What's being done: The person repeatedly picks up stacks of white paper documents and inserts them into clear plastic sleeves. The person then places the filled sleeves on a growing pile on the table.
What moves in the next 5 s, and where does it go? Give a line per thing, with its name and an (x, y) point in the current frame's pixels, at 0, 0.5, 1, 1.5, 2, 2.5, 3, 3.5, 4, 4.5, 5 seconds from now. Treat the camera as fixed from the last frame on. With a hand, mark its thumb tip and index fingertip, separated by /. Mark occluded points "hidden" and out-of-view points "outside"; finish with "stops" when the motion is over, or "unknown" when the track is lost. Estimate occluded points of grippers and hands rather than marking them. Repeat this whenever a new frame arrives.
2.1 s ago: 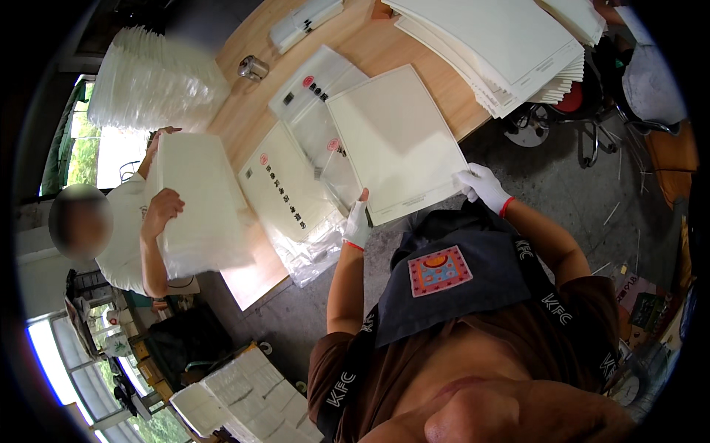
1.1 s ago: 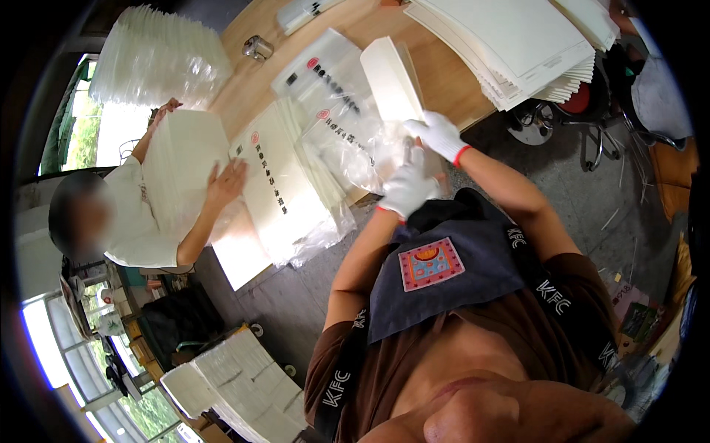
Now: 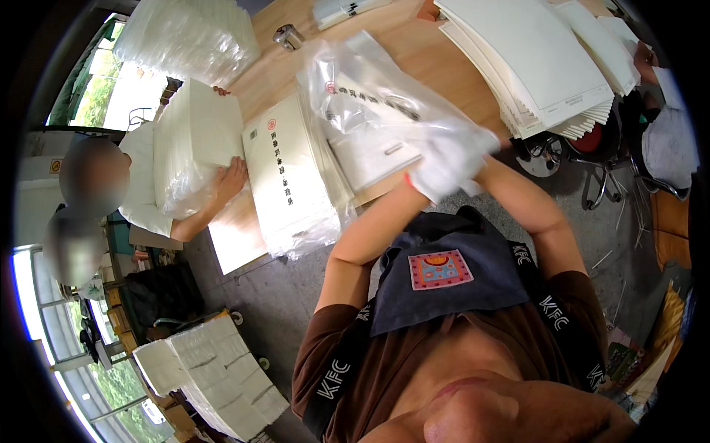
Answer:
white paper document: (397, 110) (400, 146) (403, 148) (392, 132) (289, 160) (294, 157) (268, 181) (271, 182) (277, 188) (276, 192) (259, 186)
clear printed plastic sleeve: (383, 105) (393, 139) (401, 153) (396, 142) (292, 170) (299, 166) (273, 191) (276, 190) (281, 196) (281, 199) (263, 195)
pile of sleeved documents: (293, 173) (293, 173) (293, 173) (293, 173) (293, 173) (289, 161) (269, 182) (270, 185) (273, 193) (279, 196) (267, 192)
left hand: (472, 159)/(492, 152) (421, 205)/(422, 202) (383, 227)/(376, 231) (371, 196)/(367, 194) (265, 229)/(260, 219) (272, 196)/(275, 197) (255, 226)/(265, 227) (242, 205)/(241, 204) (260, 224)/(253, 221) (263, 241)/(262, 240) (295, 188)/(282, 177)
right hand: (421, 134)/(411, 117) (469, 165)/(472, 154) (475, 198)/(484, 197) (458, 171)/(451, 174) (332, 202)/(344, 202) (327, 177)/(351, 174) (301, 199)/(324, 181) (271, 140)/(294, 124) (255, 131)/(256, 115) (308, 202)/(316, 180) (371, 208)/(368, 211)

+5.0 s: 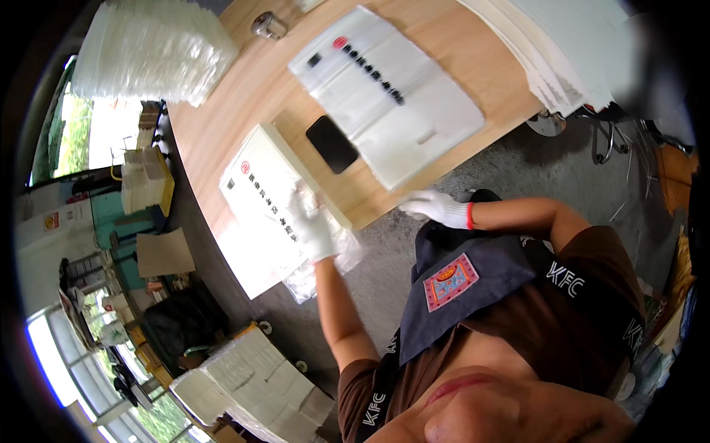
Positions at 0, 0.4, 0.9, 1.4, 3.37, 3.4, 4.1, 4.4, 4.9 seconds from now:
clear printed plastic sleeve: (386, 95) (388, 88) (388, 92) (390, 88) (448, 103) (444, 103) (424, 140) (391, 170) (435, 115)
white paper document: (571, 39) (571, 39) (571, 39) (571, 39) (579, 73) (580, 84) (521, 106) (431, 151) (434, 96)
left hand: (317, 197)/(299, 187) (414, 133)/(410, 133) (410, 125)/(402, 125) (439, 134)/(436, 132) (520, 80)/(526, 81) (512, 78)/(518, 79) (431, 100)/(425, 69) (469, 209)/(477, 159) (517, 165)/(542, 152)
right hand: (406, 204)/(401, 206) (465, 179)/(456, 176) (425, 121)/(420, 121) (444, 122)/(439, 117) (560, 157)/(559, 124) (550, 175)/(549, 139) (542, 148)/(539, 127) (487, 171)/(500, 155) (428, 116)/(422, 102)

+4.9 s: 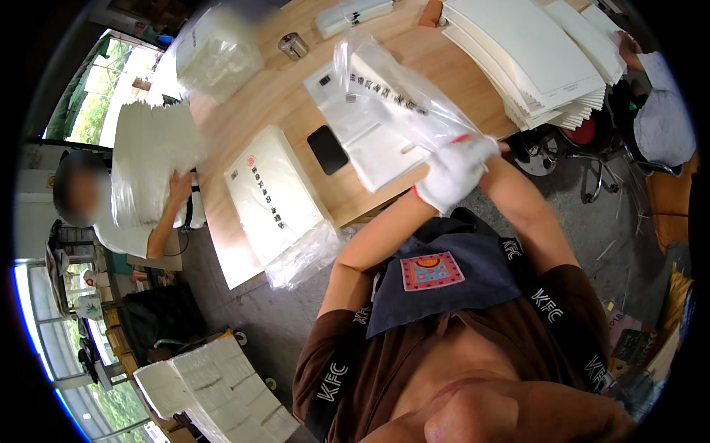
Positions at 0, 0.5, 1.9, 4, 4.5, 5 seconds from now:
clear printed plastic sleeve: (399, 97) (393, 128) (274, 200) (281, 200) stops
white paper document: (416, 109) (410, 157) (270, 187) (277, 190) stops
clear printed plastic sleeve: (361, 135) (361, 135) (361, 135) (418, 100) (440, 92) (430, 112)
white paper document: (532, 50) (532, 50) (532, 50) (532, 50) (535, 47) (493, 104)
left hand: (479, 159)/(499, 144) (387, 195)/(390, 196) (260, 254)/(250, 252) (441, 136)/(443, 129) (487, 96)/(492, 95) (472, 147)/(467, 125)
right hand: (411, 126)/(408, 116) (462, 158)/(464, 145) (314, 214)/(324, 216) (461, 142)/(454, 134) (541, 112)/(541, 91) (504, 136)/(508, 108)

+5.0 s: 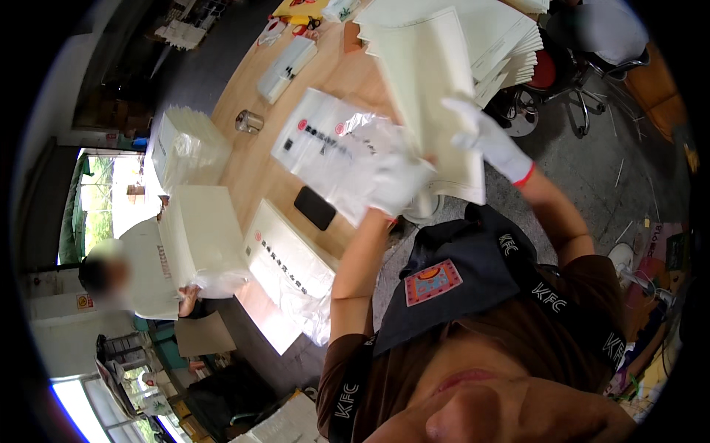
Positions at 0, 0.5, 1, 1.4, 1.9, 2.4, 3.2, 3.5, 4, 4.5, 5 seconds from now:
clear printed plastic sleeve: (372, 150) (344, 169) (355, 152) (350, 173) (367, 188) (358, 199) (285, 273) stops
white paper document: (433, 105) (408, 161) (381, 145) (380, 185) (379, 189) (355, 189) (279, 265) stops
clear printed plastic sleeve: (316, 144) (316, 144) (316, 144) (316, 144) (316, 144) (316, 144) (316, 144) (316, 144) (345, 160) (353, 150) (358, 164)
left hand: (429, 159)/(417, 138) (331, 160)/(325, 132) (437, 176)/(452, 158) (407, 221)/(410, 215) (394, 270)/(388, 273) (362, 263)/(346, 257) (338, 234)/(326, 224) (385, 175)/(382, 175) (307, 154)/(306, 154) (312, 159)/(314, 160) (406, 159)/(410, 161)
right hand: (453, 134)/(447, 103) (468, 167)/(469, 156) (390, 167)/(390, 149) (433, 169)/(431, 159) (463, 204)/(472, 203) (423, 199)/(417, 199) (395, 252)/(394, 251) (410, 228)/(409, 230) (393, 163)/(404, 161) (418, 161)/(421, 154) (413, 149)/(414, 154)

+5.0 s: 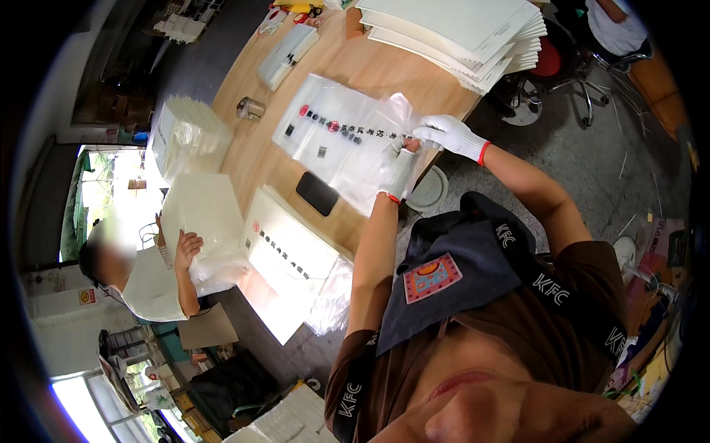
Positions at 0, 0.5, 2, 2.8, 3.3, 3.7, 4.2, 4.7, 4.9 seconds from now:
clear printed plastic sleeve: (366, 138) (377, 136) (357, 108) (374, 143) (336, 164) (344, 130) (363, 164) (377, 179) (373, 164)
white paper document: (457, 20) (457, 20) (451, 6) (440, 57) (396, 147) (376, 123) (385, 178) (382, 176) (372, 157)
left hand: (412, 142)/(416, 145) (393, 135)/(392, 128) (421, 110)/(421, 98) (453, 148)/(436, 109) (389, 170)/(379, 135) (439, 172)/(445, 159) (420, 220)/(419, 221) (401, 255)/(396, 258) (402, 263)/(398, 259)
right hand: (420, 131)/(420, 137) (422, 144)/(422, 146) (492, 60)/(479, 47) (452, 116)/(453, 101) (453, 151)/(455, 138) (399, 150)/(394, 144) (447, 171)/(449, 158) (475, 202)/(486, 201) (485, 190)/(494, 191)

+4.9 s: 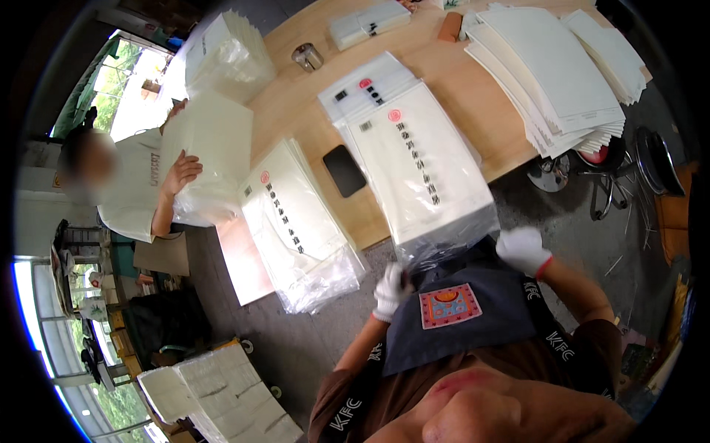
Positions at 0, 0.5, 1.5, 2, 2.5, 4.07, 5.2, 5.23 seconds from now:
clear printed plastic sleeve: (424, 172) (362, 189) (299, 227) stops
white paper document: (422, 163) (361, 177) (290, 215) stops
clear printed plastic sleeve: (368, 85) (368, 85) (368, 85) (414, 133) (403, 133) (453, 152) (438, 150) (446, 145)
white paper document: (557, 69) (557, 69) (557, 69) (557, 69) (557, 69) (552, 114) (465, 180) (461, 174)
left hand: (399, 273)/(397, 268) (341, 248)/(343, 243) (423, 174)/(417, 170) (423, 166)/(415, 164) (411, 144)/(409, 148) (499, 115)/(509, 121) (456, 225)/(465, 205) (453, 226)/(464, 213)
right hand: (505, 239)/(511, 244) (429, 207)/(422, 203) (439, 240)/(435, 243) (445, 167)/(440, 172) (424, 148)/(419, 157) (532, 181)/(537, 164) (490, 184)/(487, 179) (483, 181)/(480, 175)

